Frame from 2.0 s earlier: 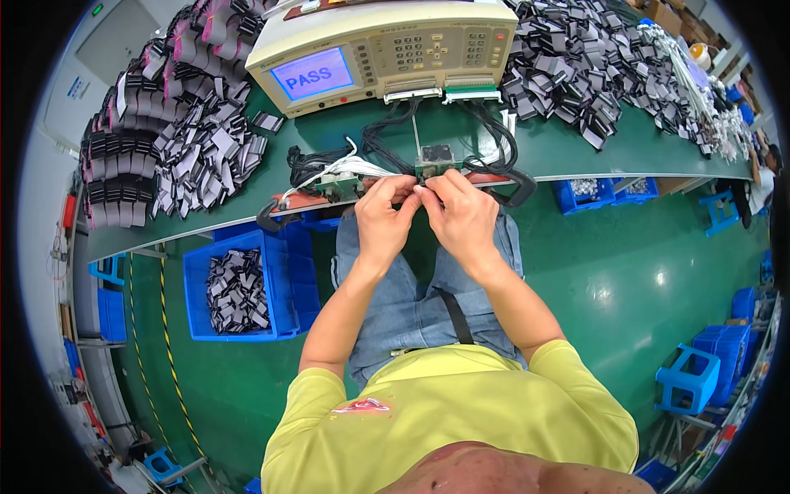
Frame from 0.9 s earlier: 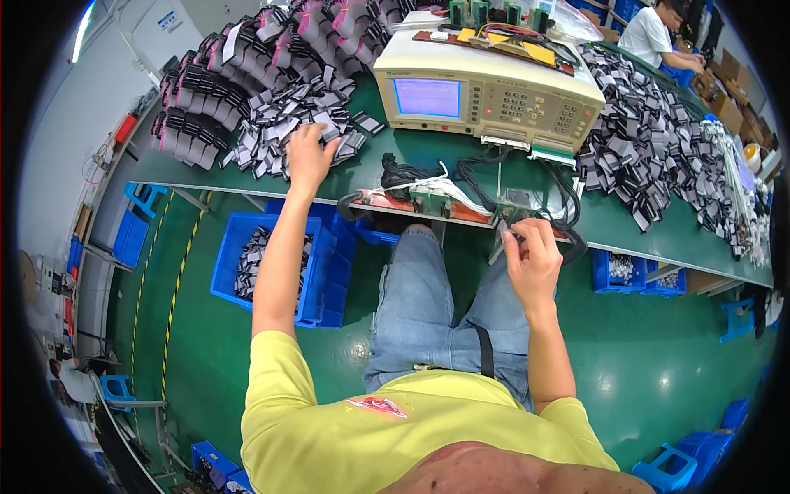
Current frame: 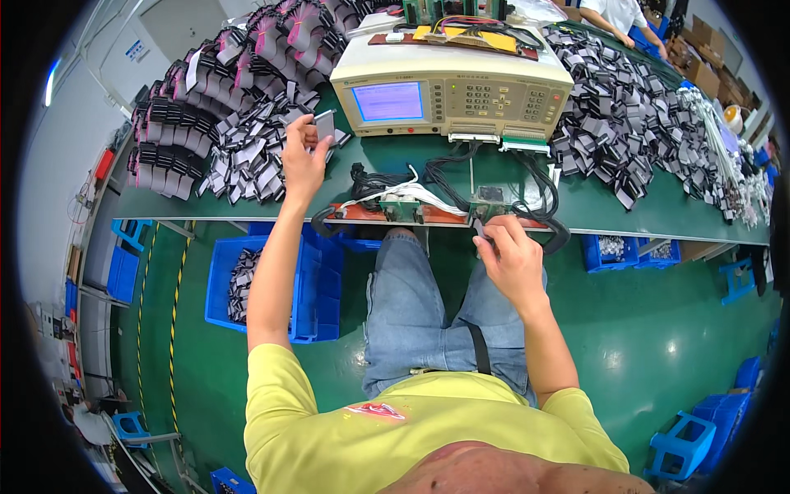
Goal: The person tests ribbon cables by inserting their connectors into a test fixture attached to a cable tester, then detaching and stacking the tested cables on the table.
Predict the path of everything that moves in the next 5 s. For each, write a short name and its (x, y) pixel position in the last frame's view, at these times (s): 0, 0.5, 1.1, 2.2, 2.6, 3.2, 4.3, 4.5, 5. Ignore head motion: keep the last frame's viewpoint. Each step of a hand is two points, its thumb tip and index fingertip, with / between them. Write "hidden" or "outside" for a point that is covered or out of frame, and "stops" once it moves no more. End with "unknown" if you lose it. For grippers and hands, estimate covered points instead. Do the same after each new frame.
short grey ribbon cable with black connectors: (479, 227) (477, 223) (563, 199) hidden hidden hidden hidden hidden hidden
short grey ribbon cable with black connectors: (325, 126) (335, 159) (329, 166) (465, 274) (478, 284) (479, 274) (473, 221) stops
left hand: (329, 139)/(312, 119) (343, 169)/(334, 163) (335, 173)/(329, 160) (470, 282)/(463, 275) (475, 303)/(483, 281) (455, 284)/(455, 277) (451, 226)/(449, 209) stops
right hand: (479, 239)/(489, 235) (471, 234)/(489, 240) (559, 202)/(579, 215) (486, 290)/(486, 275) (493, 282)/(494, 268) (499, 281)/(499, 265) (499, 226)/(510, 223) (496, 225)/(508, 223) (498, 218)/(512, 215)

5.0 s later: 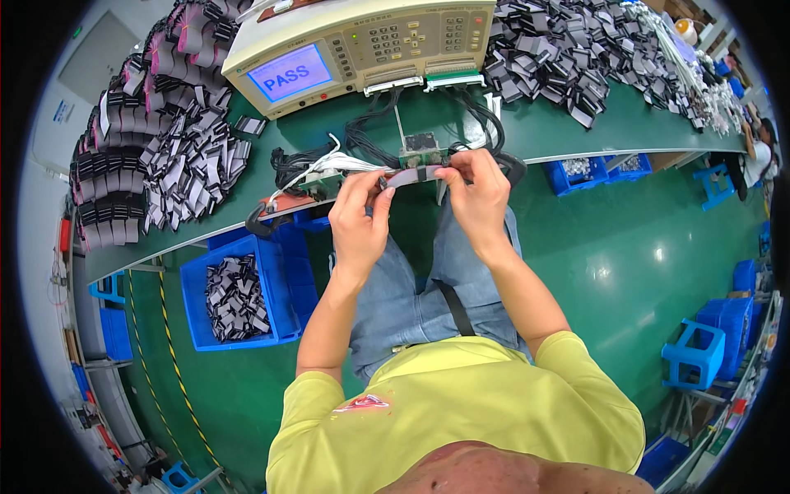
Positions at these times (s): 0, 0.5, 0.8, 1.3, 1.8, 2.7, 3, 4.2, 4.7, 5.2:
short grey ribbon cable with black connectors: (412, 175) (411, 203) (411, 182) (405, 178) (404, 176) (422, 189) (420, 185) (417, 179) (420, 191) (416, 183)
short grey ribbon cable with black connectors: hidden hidden hidden hidden hidden hidden (219, 158) (279, 154) (274, 167) (273, 164)
left hand: (389, 190)/(382, 173) (403, 213)/(399, 195) (409, 193)/(406, 178) (407, 189)/(400, 179) (405, 186)/(398, 180) (224, 163)/(210, 156) (228, 165)/(210, 157) (269, 157)/(265, 154) (264, 169)/(262, 166) (264, 165)/(261, 161)
right hand: (440, 167)/(455, 161) (408, 217)/(417, 192) (408, 193)/(420, 186) (406, 182)/(420, 186) (404, 180)/(421, 182) (428, 200)/(438, 193) (429, 199)/(437, 190) (416, 194)/(434, 194) (419, 209)/(436, 211) (416, 202)/(435, 207)

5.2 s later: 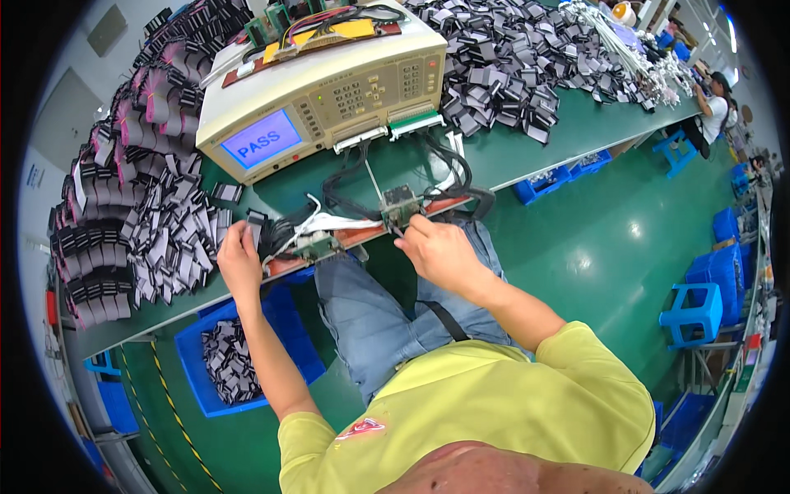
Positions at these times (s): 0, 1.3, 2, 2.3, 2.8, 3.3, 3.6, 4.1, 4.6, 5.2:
short grey ribbon cable with black connectors: (254, 227) (335, 284) (420, 289) (412, 267) (397, 232) (394, 231) (395, 230) (402, 247) (395, 235) (389, 228)
left hand: (246, 229)/(242, 225) (309, 293)/(309, 288) (405, 303)/(391, 288) (391, 282)/(379, 273) (385, 254)/(370, 241) (383, 253)/(368, 242) (384, 253)/(370, 242) (396, 269)/(385, 256) (393, 249)/(385, 237) (388, 239)/(381, 229)
right hand: (399, 245)/(418, 247) (430, 294)/(424, 267) (441, 292)/(444, 279) (432, 270)/(437, 258) (421, 228)/(429, 215) (419, 228)/(429, 216) (419, 223)/(429, 215) (405, 252)/(416, 233) (393, 247)/(403, 243) (394, 232)/(400, 231)

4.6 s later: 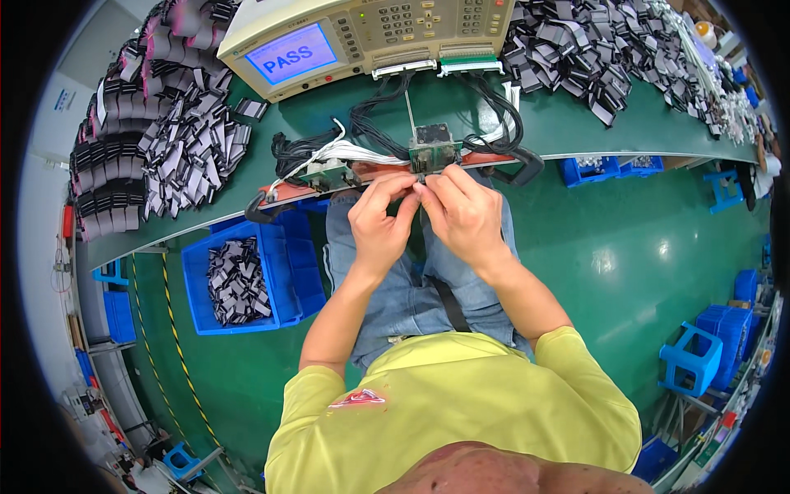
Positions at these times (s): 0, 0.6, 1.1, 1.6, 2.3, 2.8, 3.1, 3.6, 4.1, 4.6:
short grey ribbon cable with black connectors: (421, 180) (416, 171) (429, 194) (428, 191) (429, 196) (430, 221) (442, 221) (444, 225) (443, 221) (424, 182)
left hand: (416, 195)/(410, 179) (413, 183)/(408, 170) (415, 197)/(405, 174) (413, 196)/(405, 175) (410, 197)/(400, 175) (425, 227)/(423, 191) (425, 237)/(410, 197) (422, 234)/(412, 206) (418, 230)/(405, 198) (403, 187)/(392, 170)
right hand: (416, 193)/(428, 191) (420, 176)/(428, 176) (450, 181)/(455, 180) (457, 146)/(448, 178) (461, 156)/(450, 192) (435, 229)/(440, 193) (465, 206)/(456, 193) (463, 218)/(466, 207) (460, 220)/(468, 209) (457, 171)/(466, 163)

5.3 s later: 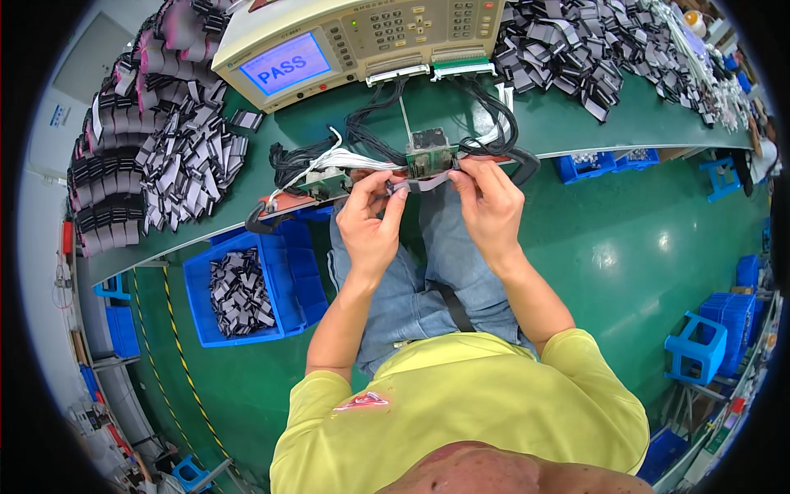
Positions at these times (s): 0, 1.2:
short grey ribbon cable with black connectors: (422, 184) (416, 203)
left hand: (402, 192)/(390, 174) (410, 212)/(401, 190)
right hand: (453, 173)/(462, 167) (417, 211)/(432, 196)

